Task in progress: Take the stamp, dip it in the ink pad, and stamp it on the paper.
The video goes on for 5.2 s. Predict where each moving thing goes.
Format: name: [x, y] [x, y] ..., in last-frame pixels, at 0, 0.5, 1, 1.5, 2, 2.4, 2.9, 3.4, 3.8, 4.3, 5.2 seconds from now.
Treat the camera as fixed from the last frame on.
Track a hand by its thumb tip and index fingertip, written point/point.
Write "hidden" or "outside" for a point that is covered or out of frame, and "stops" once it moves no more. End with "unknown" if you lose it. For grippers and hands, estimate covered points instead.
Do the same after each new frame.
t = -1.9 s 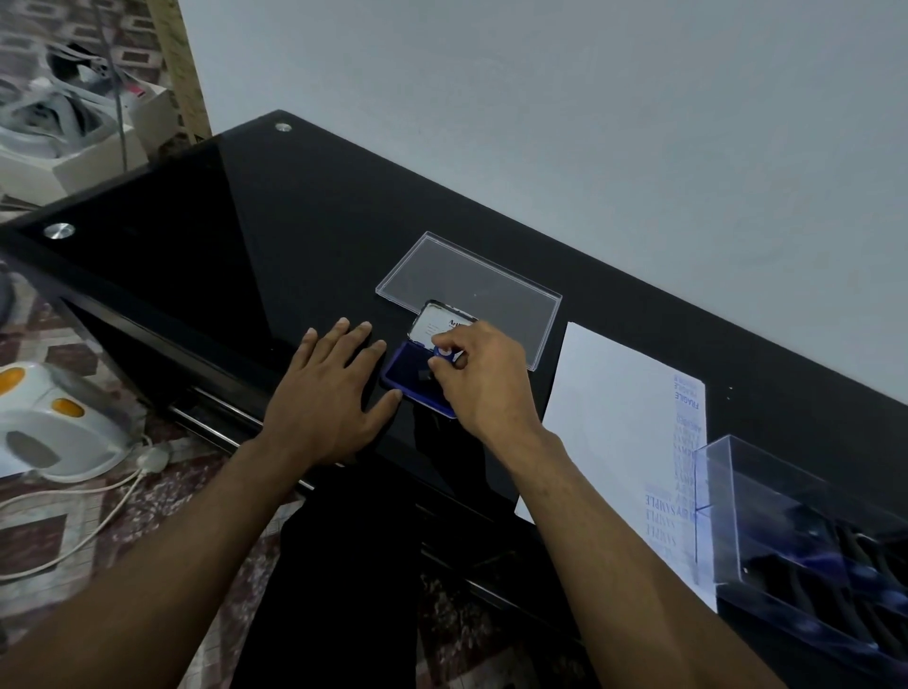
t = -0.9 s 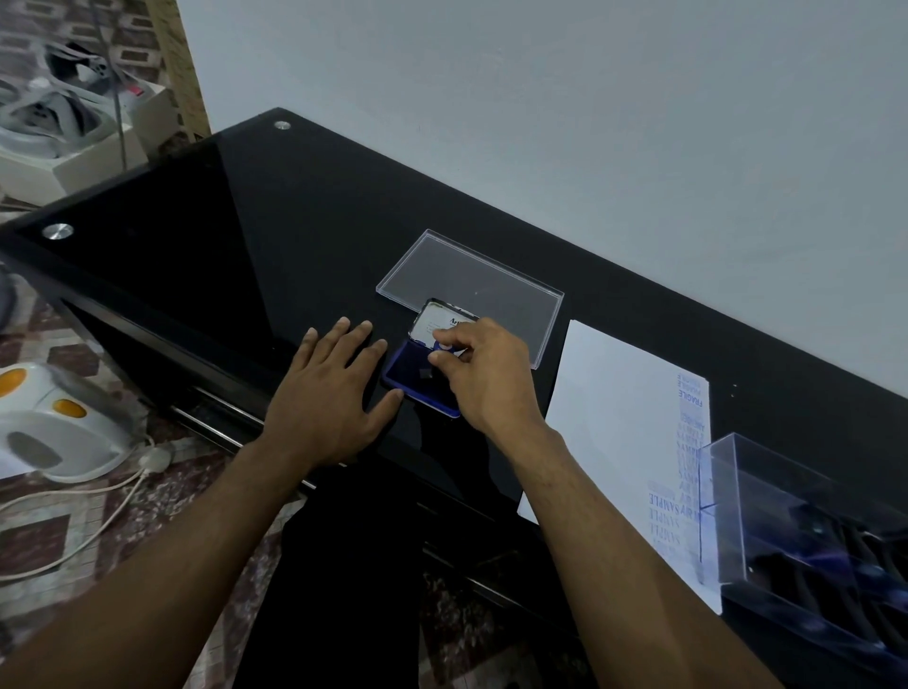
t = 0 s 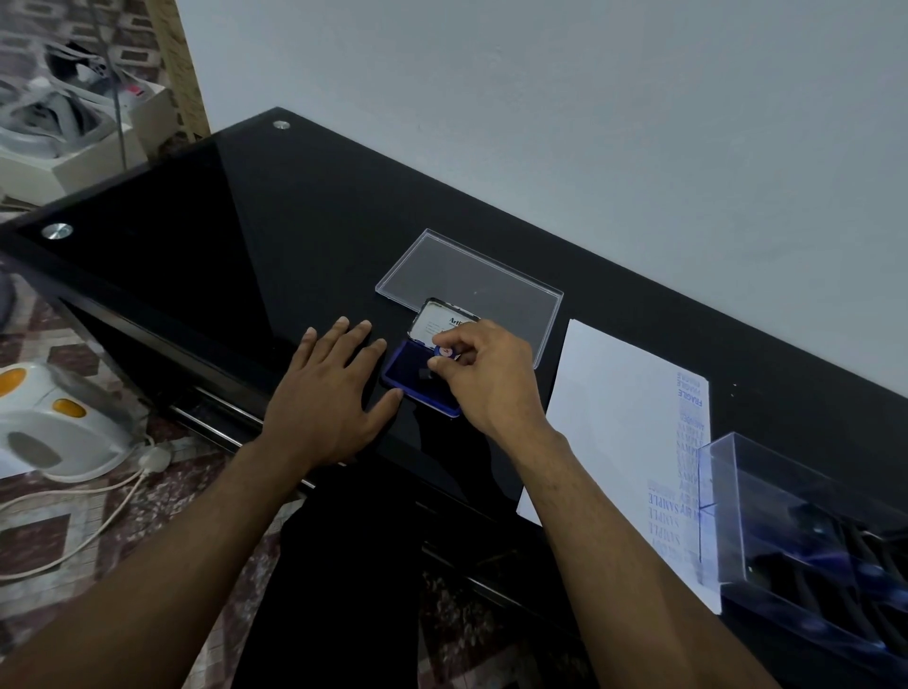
black rubber stamp with dark blue cap: [438, 361] [463, 356] [653, 439] [714, 482] [697, 472] stops
left hand: [399, 386]/[379, 337] [416, 384]/[394, 326] [580, 438]/[562, 381] [662, 476]/[643, 416] [639, 468]/[628, 421] stops
right hand: [435, 356]/[436, 336] [468, 351]/[476, 321] [660, 430]/[666, 415] [720, 471]/[728, 453] [702, 459]/[706, 440] [695, 460]/[698, 444] [693, 459]/[696, 449] [695, 463]/[697, 456] [688, 459]/[694, 444] [691, 461]/[694, 450] [695, 462]/[698, 450]

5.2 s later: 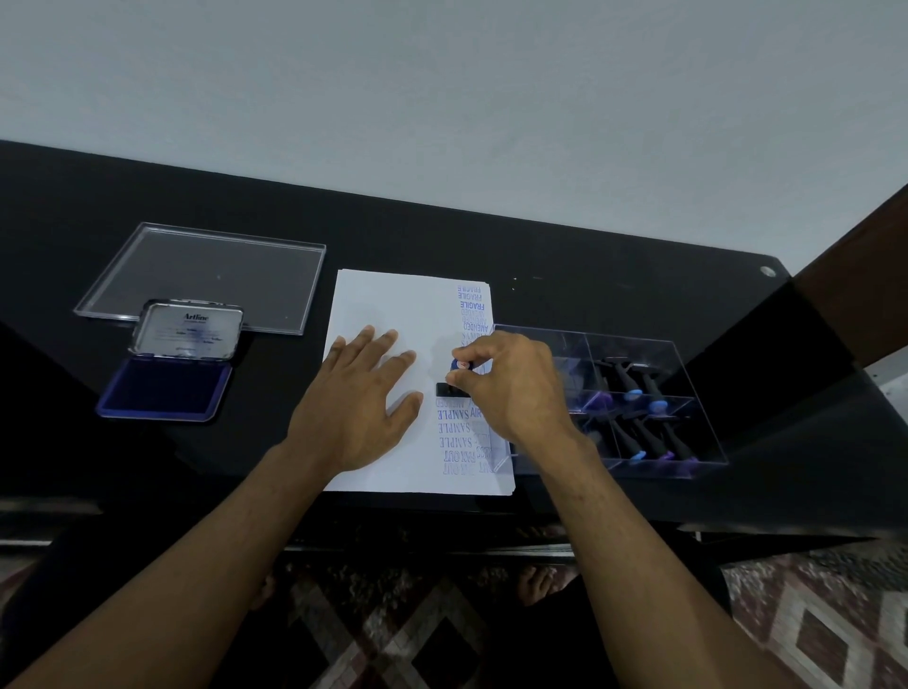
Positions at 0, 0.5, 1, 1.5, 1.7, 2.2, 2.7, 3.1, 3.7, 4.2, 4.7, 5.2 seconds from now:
black rubber stamp with dark blue cap: [457, 376] [483, 348] [484, 350] [477, 349] [440, 345] [257, 350] [141, 362] [137, 365] [141, 372] stops
left hand: [419, 389]/[409, 352] [417, 391]/[409, 352] [418, 390]/[410, 351] [409, 382]/[401, 336] [371, 379]/[359, 329] [173, 405]/[150, 352] [104, 420]/[78, 367] [113, 420]/[94, 375] stops
right hand: [455, 366]/[460, 354] [495, 333]/[500, 321] [497, 332]/[503, 323] [491, 335]/[493, 322] [453, 330]/[457, 315] [267, 337]/[262, 320] [131, 356]/[135, 327] [130, 356]/[131, 333] [131, 367]/[132, 343] stops

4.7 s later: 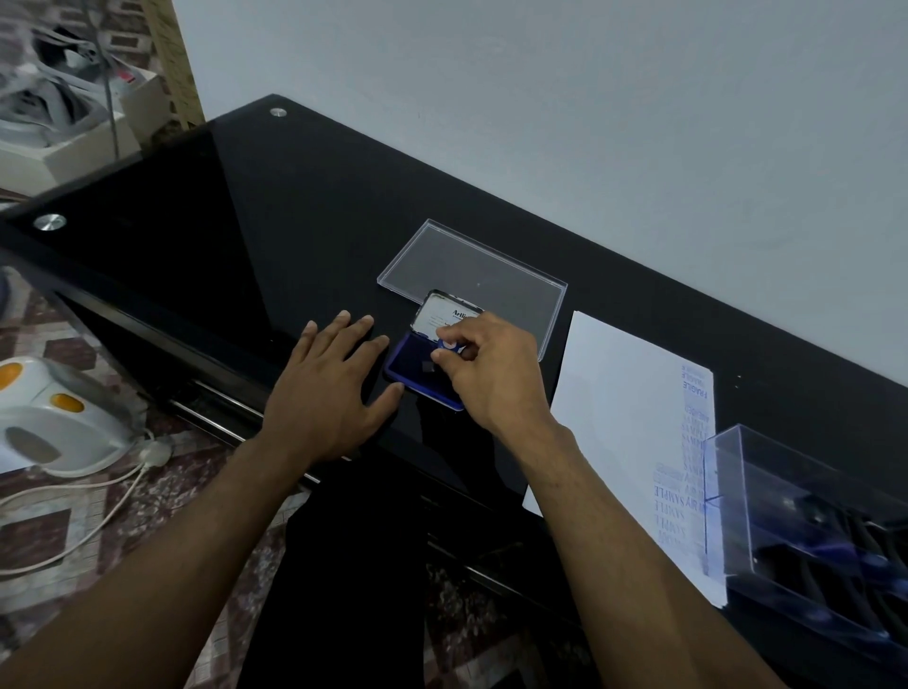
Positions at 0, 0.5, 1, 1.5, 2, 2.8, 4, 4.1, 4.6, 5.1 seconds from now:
black rubber stamp with dark blue cap: [440, 355] [441, 355] [457, 349] [638, 414] [720, 450] [695, 449] [688, 449] stops
left hand: [400, 381]/[380, 336] [399, 382]/[381, 337] [417, 378]/[395, 321] [574, 425]/[556, 363] [659, 455]/[640, 400] [650, 451]/[628, 406] stops
right hand: [437, 349]/[440, 328] [437, 350]/[440, 328] [458, 345]/[465, 316] [643, 404]/[649, 384] [728, 442]/[732, 424] [701, 438]/[705, 423] [692, 436]/[693, 429] stops

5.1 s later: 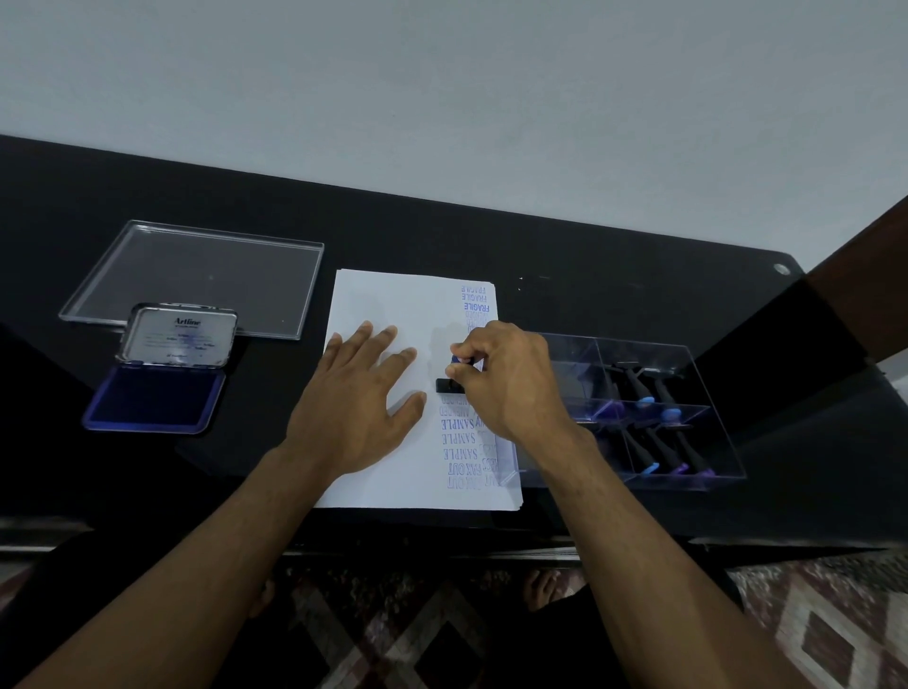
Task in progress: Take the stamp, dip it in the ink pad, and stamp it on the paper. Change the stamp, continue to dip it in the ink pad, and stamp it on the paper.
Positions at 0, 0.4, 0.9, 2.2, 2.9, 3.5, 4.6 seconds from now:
black rubber stamp with dark blue cap: [454, 374] [454, 374] [455, 374] [497, 357] [583, 362] [562, 370] [571, 384]
left hand: [421, 390]/[408, 351] [420, 390]/[408, 350] [419, 390]/[407, 351] [420, 393]/[408, 351] [496, 378]/[480, 325] [523, 381]/[516, 340] [521, 381]/[513, 350]
right hand: [453, 362]/[454, 352] [453, 363]/[454, 358] [452, 361]/[454, 353] [518, 340]/[520, 330] [597, 361]/[601, 350] [595, 376]/[580, 374] [543, 431]/[579, 459]

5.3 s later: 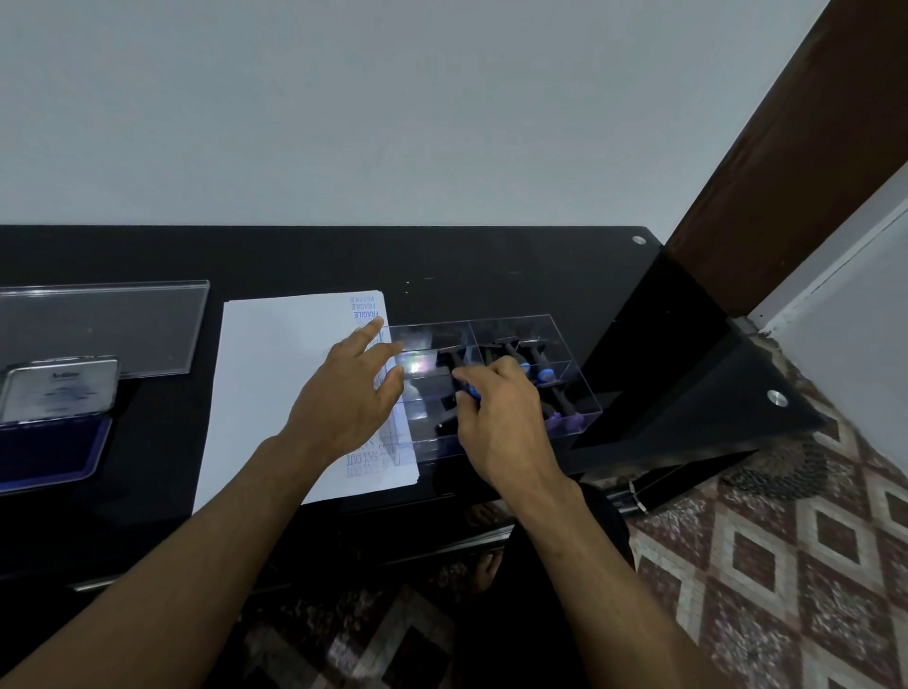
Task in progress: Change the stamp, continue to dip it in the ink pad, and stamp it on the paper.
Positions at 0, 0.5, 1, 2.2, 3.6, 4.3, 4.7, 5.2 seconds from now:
black rubber stamp with bright blue cap: [463, 406] [413, 373] [194, 391] outside outside outside outside [173, 379]
left hand: [402, 368]/[397, 343] [358, 381]/[345, 341] [96, 454]/[74, 410] outside outside outside outside [131, 427]/[98, 382]
right hand: [465, 389]/[456, 371] [413, 367]/[410, 350] [198, 390]/[187, 363] outside outside outside outside [166, 376]/[163, 356]

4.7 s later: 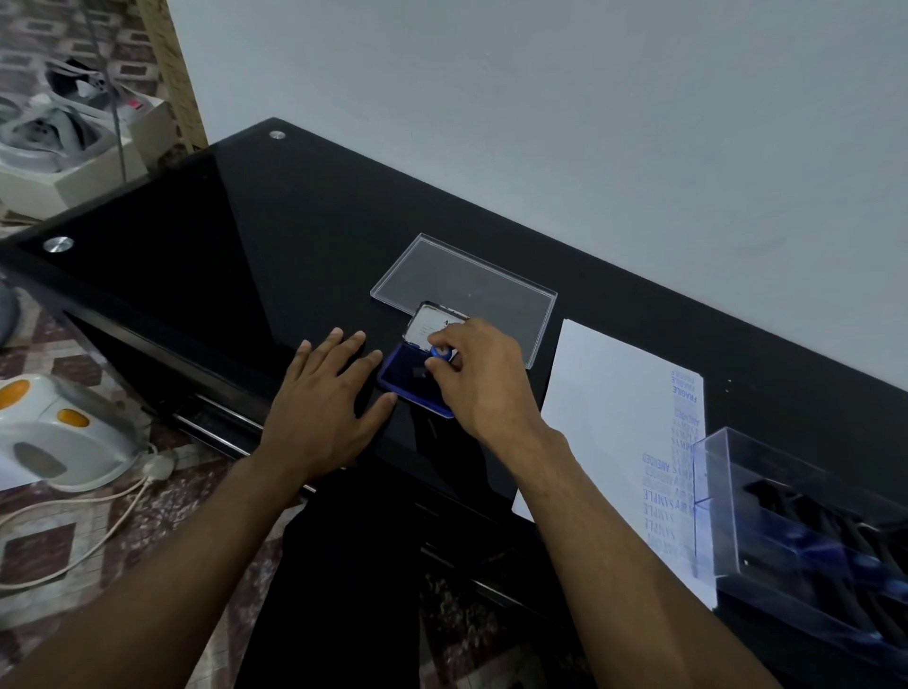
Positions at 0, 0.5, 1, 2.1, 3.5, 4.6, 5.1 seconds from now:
black rubber stamp with bright blue cap: [430, 361] [577, 393] [698, 439] [675, 440] [675, 440] [742, 439] [741, 440]
left hand: [392, 393]/[375, 351] [513, 407]/[494, 353] [627, 442]/[613, 393] [634, 441]/[613, 403] stops
right hand: [432, 355]/[430, 336] [577, 389]/[576, 369] [706, 431]/[706, 418] [680, 429]/[680, 426] [677, 430]/[677, 426] [764, 439]/[774, 429] [766, 440]/[775, 429]

